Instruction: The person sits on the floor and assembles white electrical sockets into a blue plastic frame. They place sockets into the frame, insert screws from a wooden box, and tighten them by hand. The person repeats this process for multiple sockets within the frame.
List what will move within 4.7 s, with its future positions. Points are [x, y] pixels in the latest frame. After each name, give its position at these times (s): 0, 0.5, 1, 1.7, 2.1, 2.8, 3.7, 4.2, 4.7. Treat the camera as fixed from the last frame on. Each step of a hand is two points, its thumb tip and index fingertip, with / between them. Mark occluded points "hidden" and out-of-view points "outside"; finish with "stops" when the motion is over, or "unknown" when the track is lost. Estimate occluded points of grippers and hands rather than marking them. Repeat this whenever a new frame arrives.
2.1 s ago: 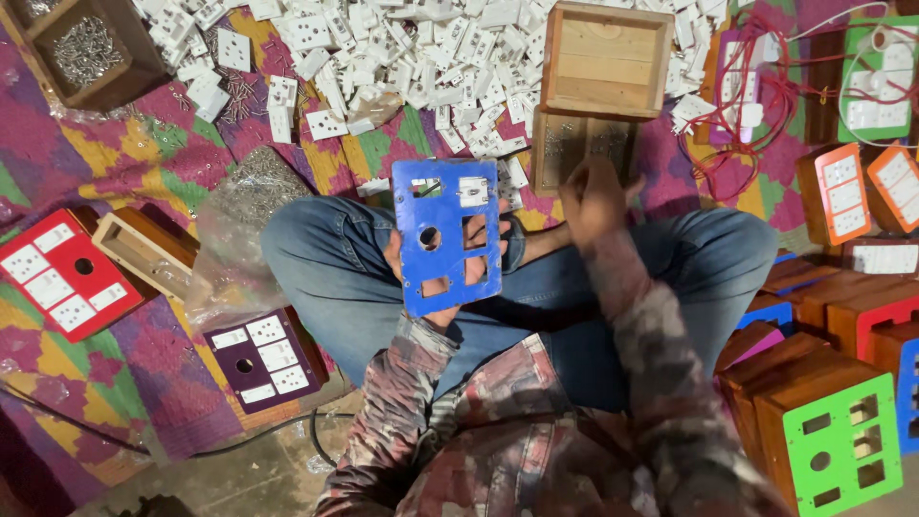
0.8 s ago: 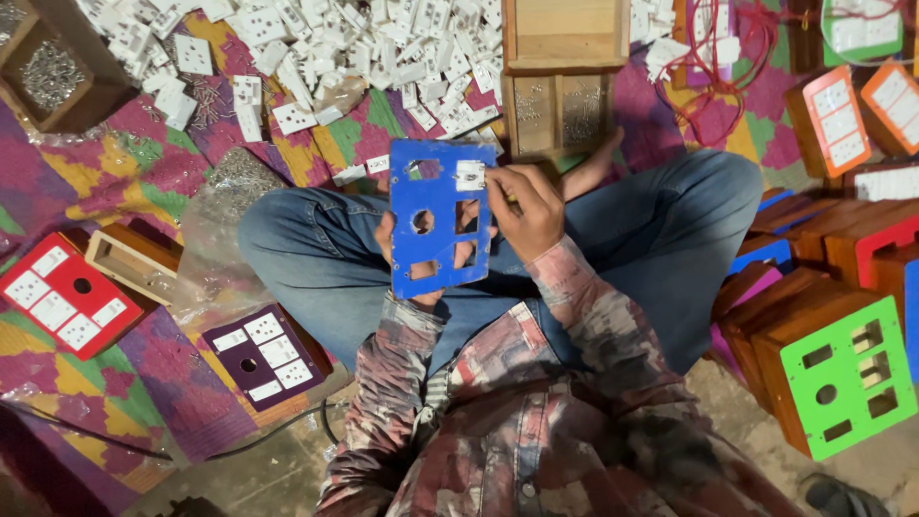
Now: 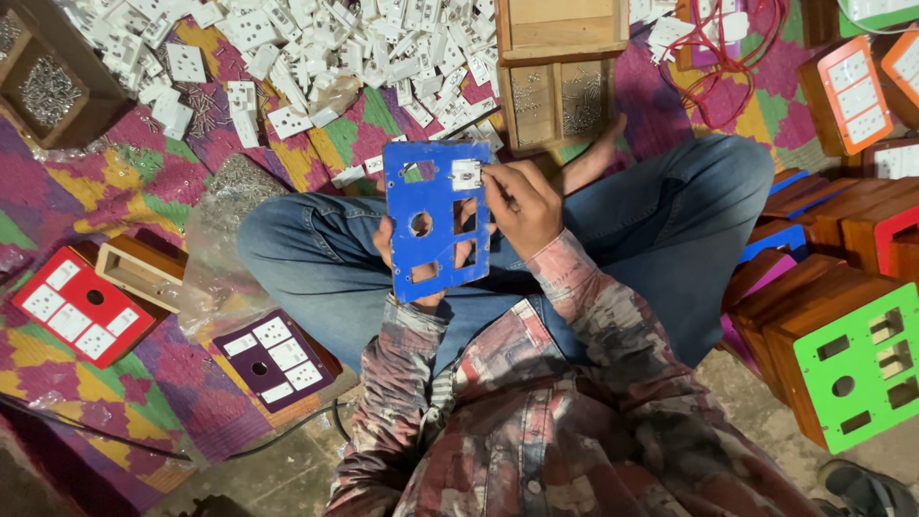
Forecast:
blue plastic switchboard frame: [438, 218] [436, 220] [431, 220] [429, 221] [426, 220] [428, 217] [431, 222] [409, 221] [485, 177]
white square socket: [465, 174] [462, 175] [455, 172] [452, 176] [448, 173] [452, 173] [458, 178] [408, 172] [446, 220]
left hand: [377, 222]/[430, 175] [369, 221]/[440, 175] [363, 221]/[417, 173] [360, 229]/[393, 172] [357, 230]/[396, 172] [359, 228]/[395, 172] [360, 225]/[393, 170] [370, 231]/[410, 181] [438, 215]/[436, 192]
right hand: [486, 178]/[488, 165] [484, 183]/[484, 166] [472, 202]/[482, 181] [468, 215]/[483, 197] [465, 213]/[480, 199] [467, 212]/[481, 178] [471, 199]/[483, 173] [454, 278]/[457, 203] [552, 149]/[534, 145]

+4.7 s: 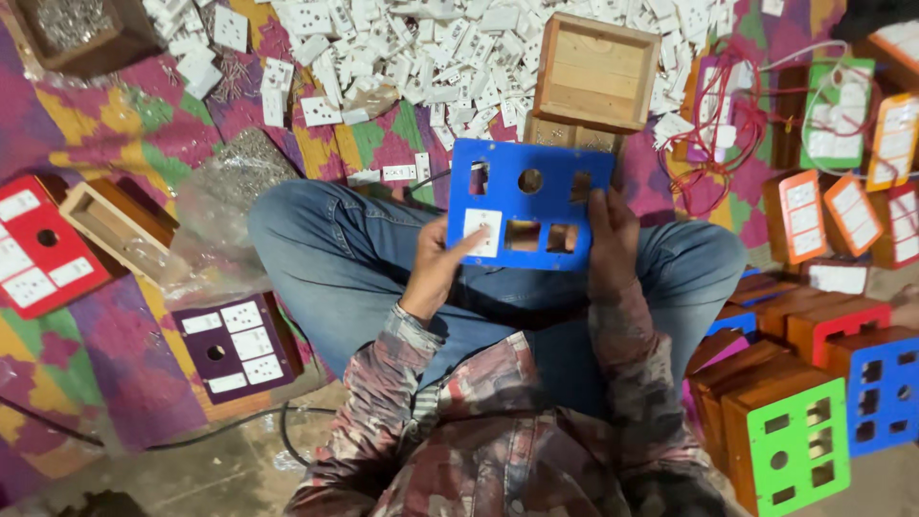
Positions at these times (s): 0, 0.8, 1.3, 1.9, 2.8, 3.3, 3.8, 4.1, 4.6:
blue plastic switchboard frame: [528, 204] [357, 145] [369, 141] [454, 159] [459, 170] [454, 171] [461, 168] [467, 174] [473, 174]
white square socket: [481, 233] [376, 197] [381, 194] [434, 207] [435, 214] [428, 215] [432, 213] [440, 217] [448, 218]
white narrow switch: hidden hidden [468, 69] [462, 203] [464, 206] [458, 206] [463, 204] [470, 208] [476, 208]
left hand: [477, 225]/[479, 204] [380, 185]/[363, 173] [385, 182]/[376, 169] [460, 218]/[446, 194] [467, 222]/[456, 199] [463, 222]/[449, 198] [469, 220]/[457, 200] [474, 224]/[459, 203] [483, 224]/[463, 201]
right hand: [596, 197]/[578, 189] [427, 91]/[425, 54] [460, 81]/[473, 66] [466, 210]/[464, 192] [484, 201]/[488, 191] [573, 154]/[583, 141] [576, 140]/[578, 136] [594, 143]/[603, 135] [488, 198]/[489, 197]

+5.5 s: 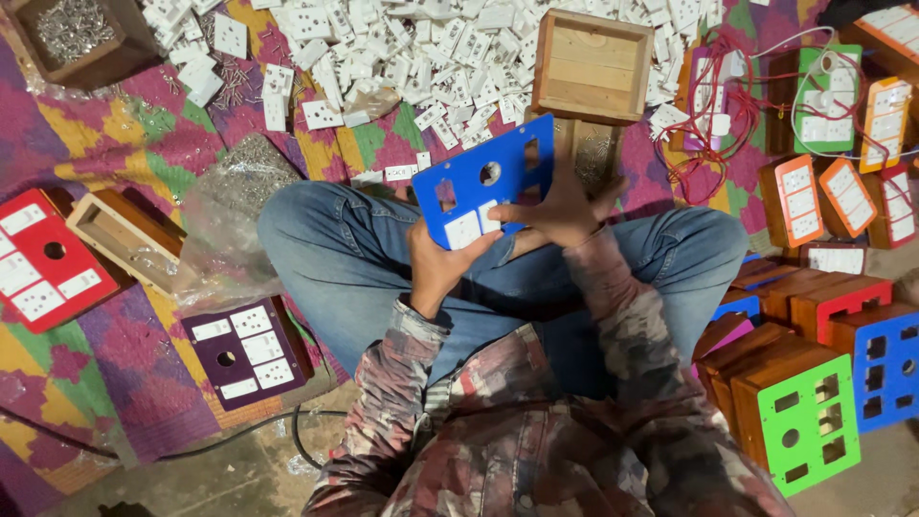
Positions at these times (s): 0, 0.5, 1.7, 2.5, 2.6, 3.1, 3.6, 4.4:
blue plastic switchboard frame: [487, 184] [488, 185] [483, 185] [460, 188] [464, 186] [473, 202] [517, 204] [515, 220]
white square socket: [462, 231] [462, 230] [453, 223] [429, 231] [432, 229] [438, 237] [469, 230] [492, 271]
white narrow switch: [490, 217] [490, 220] [486, 218] [470, 225] [475, 223] [476, 238] [499, 230] [516, 252]
left hand: [498, 233]/[470, 209] [497, 236]/[473, 212] [489, 231]/[470, 207] [473, 220]/[458, 192] [467, 223]/[451, 194] [460, 232]/[426, 187] [508, 270]/[505, 214] [503, 302]/[507, 240]
right hand: [494, 214]/[531, 141] [496, 216]/[528, 159] [490, 211]/[535, 168] [476, 225]/[548, 162] [485, 225]/[553, 162] [515, 213]/[545, 178] [560, 199]/[566, 184] [556, 197]/[549, 188]

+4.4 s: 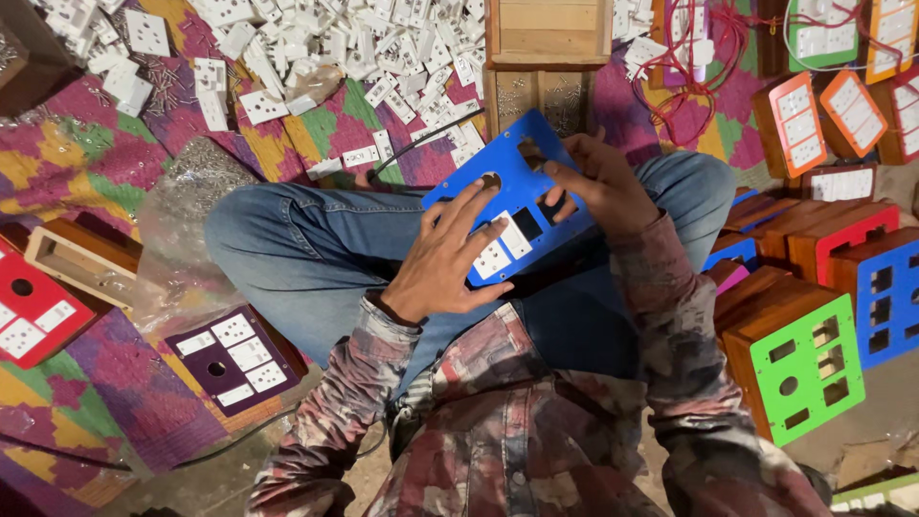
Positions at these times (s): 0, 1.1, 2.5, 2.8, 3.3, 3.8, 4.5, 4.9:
blue plastic switchboard frame: [508, 201] [381, 163] [413, 160] [416, 160] [336, 159] [344, 158] [360, 165] [369, 160]
white square socket: [490, 258] [382, 215] [401, 218] [402, 214] [352, 217] [358, 214] [369, 217] [376, 213]
white narrow switch: [513, 236] [369, 168] [399, 175] [398, 174] [332, 174] [341, 171] [351, 178] [362, 172]
left hand: [505, 290]/[502, 225] [348, 211]/[377, 174] [371, 212]/[403, 172] [369, 207]/[400, 180] [313, 215]/[334, 175] [322, 214]/[346, 171] [336, 211]/[354, 178] [343, 209]/[362, 184]
right hand: [550, 170]/[542, 159] [515, 110]/[521, 97] [431, 197]/[439, 188] [444, 192]/[451, 182] [506, 182]/[509, 170] [513, 157]/[521, 146] [517, 131]/[534, 130] [518, 135]/[534, 129]

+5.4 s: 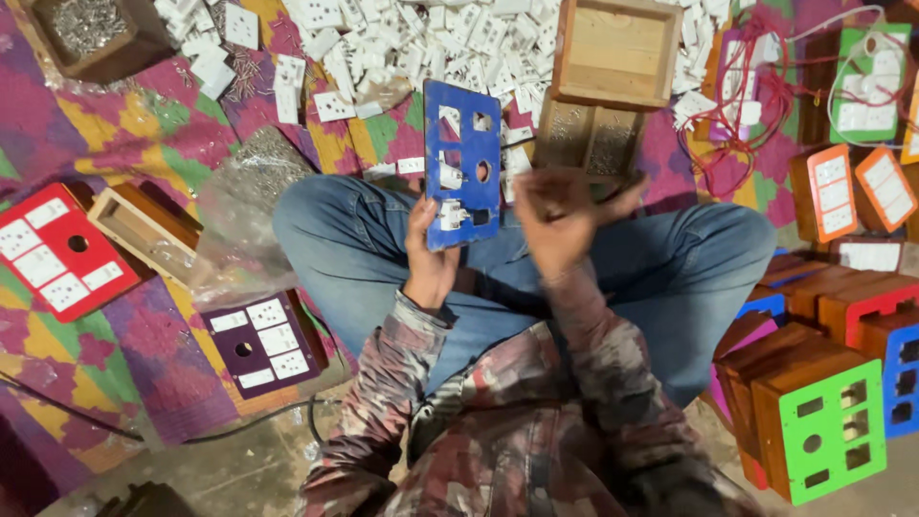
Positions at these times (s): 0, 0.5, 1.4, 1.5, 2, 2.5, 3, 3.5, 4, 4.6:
blue plastic switchboard frame: [464, 164] [460, 172] [456, 178] [452, 172] [460, 157] [481, 179] [497, 168] [499, 172] [507, 178] [474, 161]
white square socket: [452, 214] [453, 221] [445, 230] [441, 224] [452, 215] [468, 225] [479, 219] [486, 221] [493, 232] [458, 210]
white narrow switch: [449, 175] [449, 183] [444, 183] [439, 176] [452, 172] [468, 180] [483, 179] [488, 183] [498, 191] [458, 171]
left hand: [430, 206]/[447, 185] [431, 209]/[451, 185] [422, 218]/[431, 195] [414, 213]/[431, 189] [428, 202]/[451, 172] [441, 214]/[454, 202] [460, 205]/[475, 184] [473, 209]/[488, 181] [483, 221]/[489, 207] [427, 197]/[452, 176]
right hand: [518, 186]/[540, 175] [475, 190]/[488, 180] [478, 203]/[485, 185] [473, 200]/[479, 181] [488, 192]/[486, 180] [501, 193]/[505, 183] [504, 188]/[508, 175] [505, 186]/[512, 182] [521, 183]/[510, 204] [472, 212]/[494, 181]

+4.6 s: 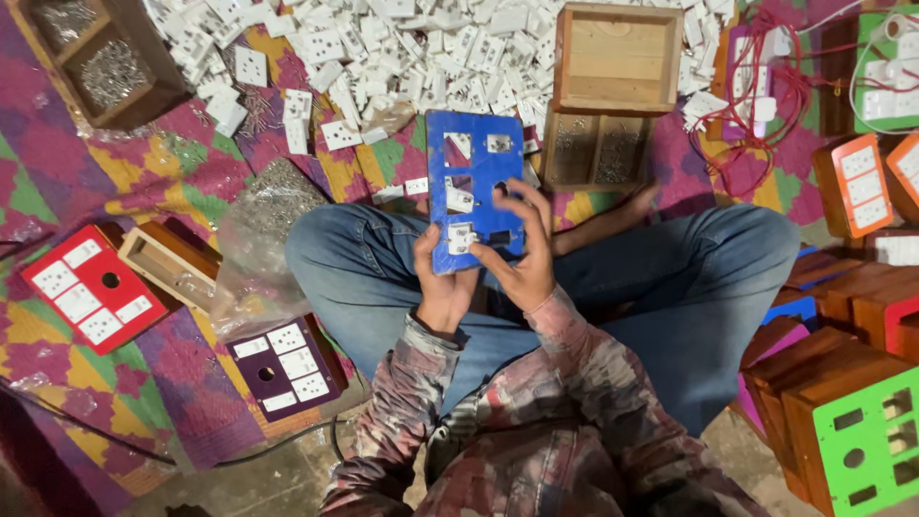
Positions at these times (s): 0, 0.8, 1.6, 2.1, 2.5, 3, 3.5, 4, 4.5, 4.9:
blue plastic switchboard frame: [475, 190] [472, 196] [476, 193] [480, 209] [492, 209] [485, 211] stops
white square socket: [461, 238] [455, 244] [454, 243] [510, 256] [513, 253] [512, 253] [515, 248] stops
white narrow switch: [459, 200] [455, 207] [456, 207] [500, 228] [516, 227] [511, 227] [511, 222] stops
left hand: [430, 227]/[455, 204] [423, 230]/[453, 199] [417, 225]/[449, 193] [521, 241]/[476, 217] [511, 217]/[489, 214] [502, 217]/[478, 219] stops
right hand: [473, 244]/[494, 212] [466, 250]/[479, 237] [465, 247]/[486, 223] [546, 228]/[528, 209] [579, 197]/[562, 192] [599, 149]/[603, 141] [601, 146]/[599, 134] [604, 135]/[617, 123] [536, 225]/[554, 219] [526, 223]/[543, 223]

